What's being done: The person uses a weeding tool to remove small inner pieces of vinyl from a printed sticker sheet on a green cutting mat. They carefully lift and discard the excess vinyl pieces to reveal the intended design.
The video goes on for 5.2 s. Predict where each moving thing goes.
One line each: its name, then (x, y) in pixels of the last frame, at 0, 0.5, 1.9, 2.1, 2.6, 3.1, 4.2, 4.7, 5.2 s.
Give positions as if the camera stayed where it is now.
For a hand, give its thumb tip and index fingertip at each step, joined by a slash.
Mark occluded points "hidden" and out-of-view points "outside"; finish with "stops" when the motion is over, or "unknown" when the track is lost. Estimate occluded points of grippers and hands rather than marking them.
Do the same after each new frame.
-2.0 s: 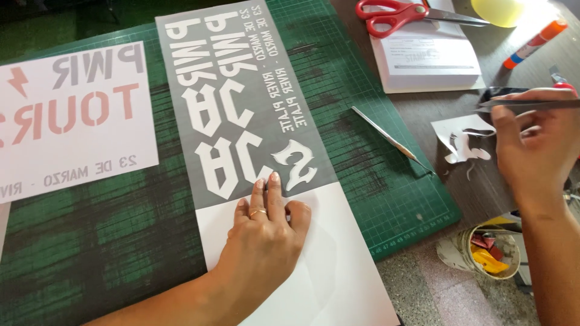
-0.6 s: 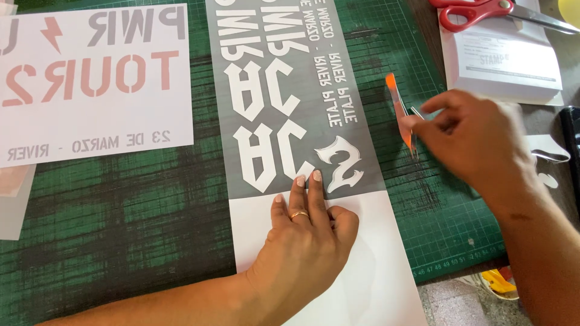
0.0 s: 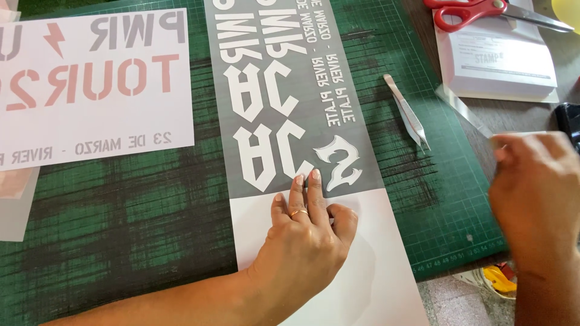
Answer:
metal hooked weeding pick: (480, 125) (428, 169) (408, 190) (407, 189) (402, 196) (414, 182) (561, 249) (554, 238) (562, 250)
left hand: (316, 218)/(323, 212) (323, 222)/(335, 194) (329, 220)/(333, 191) (329, 221)/(333, 191) (329, 221)/(333, 192) (329, 220)/(333, 191) (322, 224)/(334, 193) (318, 219)/(332, 194) (369, 283)/(333, 192)
right hand: (506, 150)/(497, 136) (375, 161)/(385, 157) (360, 175)/(378, 177) (359, 175)/(378, 178) (357, 178)/(378, 185) (365, 164)/(375, 173) (529, 204)/(550, 224) (519, 196)/(524, 210) (537, 199)/(551, 207)

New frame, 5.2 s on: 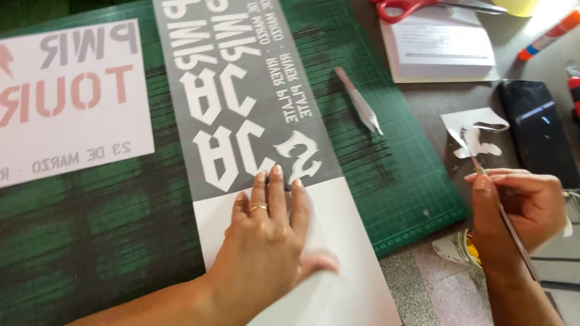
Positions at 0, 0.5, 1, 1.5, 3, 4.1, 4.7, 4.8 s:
metal hooked weeding pick: (503, 214) (389, 171) (382, 181) (380, 181) (377, 171) (378, 171) (384, 168) (385, 168)
left hand: (339, 267)/(295, 184) (346, 286)/(297, 188) (301, 207)/(298, 192) (298, 195)/(297, 188) (294, 199)/(297, 187) (298, 200)/(299, 189) (279, 196)/(297, 188) (287, 196)/(298, 188)
right hand: (482, 171)/(493, 176) (340, 160)/(357, 160) (334, 168)/(353, 171) (333, 170)/(353, 171) (333, 165)/(344, 163) (332, 165)/(343, 164) (337, 164)/(354, 165) (338, 163)/(356, 164)

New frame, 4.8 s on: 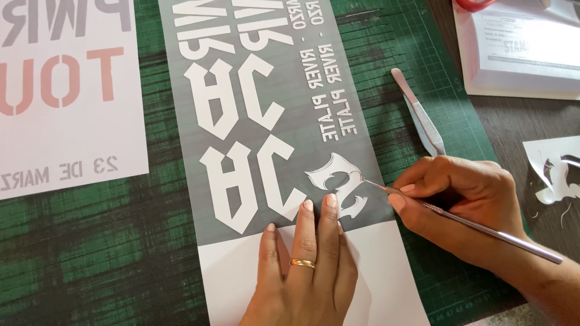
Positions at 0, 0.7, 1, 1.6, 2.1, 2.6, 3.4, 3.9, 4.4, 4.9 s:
metal tweezers: (420, 116) (420, 116) (420, 116) (410, 118) (519, 113) (433, 150) (428, 151) (432, 148) (428, 149) (435, 146)
metal hooked weeding pick: (461, 221) (461, 222) (466, 223) (466, 153) (542, 159) (457, 183) (452, 181) (455, 179) (451, 181) (461, 182)
left hand: (321, 241)/(337, 231) (338, 246)/(337, 233) (345, 235)/(340, 233) (375, 297)/(365, 283) (356, 300)/(356, 275) (358, 294)/(355, 273) (357, 292)/(350, 280) stops
right hand: (391, 201)/(416, 207) (390, 203)/(410, 205) (396, 200)/(418, 204) (435, 131)/(436, 110) (475, 120)/(486, 102) (389, 171)/(390, 156) (386, 168)/(383, 156) (386, 167)/(384, 158) (384, 166)/(382, 161) (389, 162)/(387, 162)

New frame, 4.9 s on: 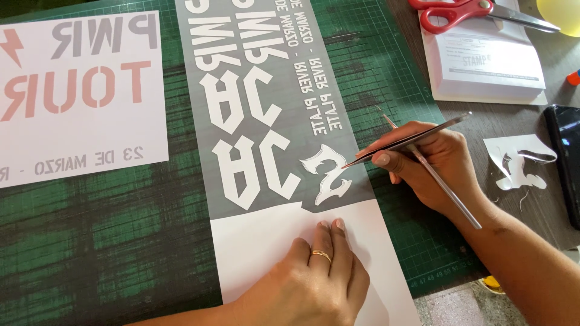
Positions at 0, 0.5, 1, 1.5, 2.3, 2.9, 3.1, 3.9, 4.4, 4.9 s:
metal tweezers: (408, 140) (500, 129) (558, 182) (409, 186) (413, 184) (572, 170) (578, 173) (453, 146) (461, 155) (461, 155)
metal hooked weeding pick: (429, 168) (515, 175) (541, 215) (428, 194) (432, 193) outside (579, 213) (469, 165) (464, 199) (420, 211)
left hand: (347, 264)/(341, 250) (341, 266)/(342, 247) (340, 260)/(342, 248) (332, 261)/(343, 247) (333, 263)/(345, 247) (334, 254)/(342, 244) (336, 256)/(343, 244) (338, 265)/(343, 244) (345, 263)/(349, 241) (357, 282)/(345, 212)
right hand: (371, 154)/(370, 155) (454, 132)/(461, 129) (472, 171)/(482, 162) (369, 184)/(383, 178) (374, 177)/(391, 175) (532, 160)/(552, 150) (537, 158)/(552, 150) (431, 148)/(472, 162) (411, 177)/(406, 168) (363, 189)/(381, 195)

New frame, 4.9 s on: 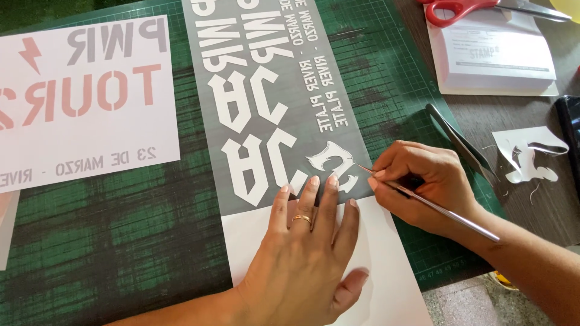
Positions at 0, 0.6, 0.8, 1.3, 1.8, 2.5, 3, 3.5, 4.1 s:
metal tweezers: (462, 142) (462, 142) (462, 142) (462, 142) (462, 142) (462, 142) (462, 142) (464, 138) (463, 127)
metal hooked weeding pick: (427, 202) (424, 204) (422, 209) (434, 188) (428, 200) (429, 191) (431, 189) (469, 155) (479, 156)
right hand: (370, 181)/(388, 187) (368, 185)/(387, 195) (367, 187)/(388, 197) (370, 176)/(384, 178) (368, 182)/(385, 189) (370, 175)/(384, 177) (372, 170)/(382, 169) (428, 138)/(455, 119) (452, 139)/(459, 116)

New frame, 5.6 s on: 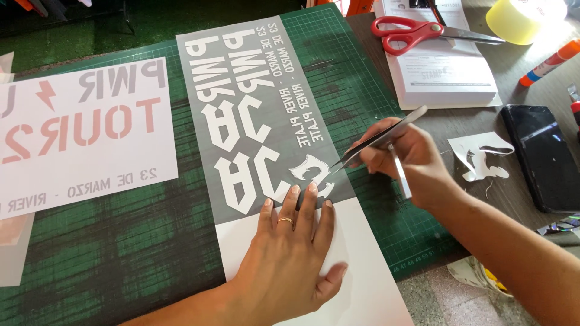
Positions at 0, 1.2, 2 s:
metal tweezers: (379, 138) (369, 148) (371, 146)
metal hooked weeding pick: (395, 158) (369, 173) (368, 172)
right hand: (362, 154)/(366, 142) (350, 161)/(348, 153) (349, 160)/(348, 155)

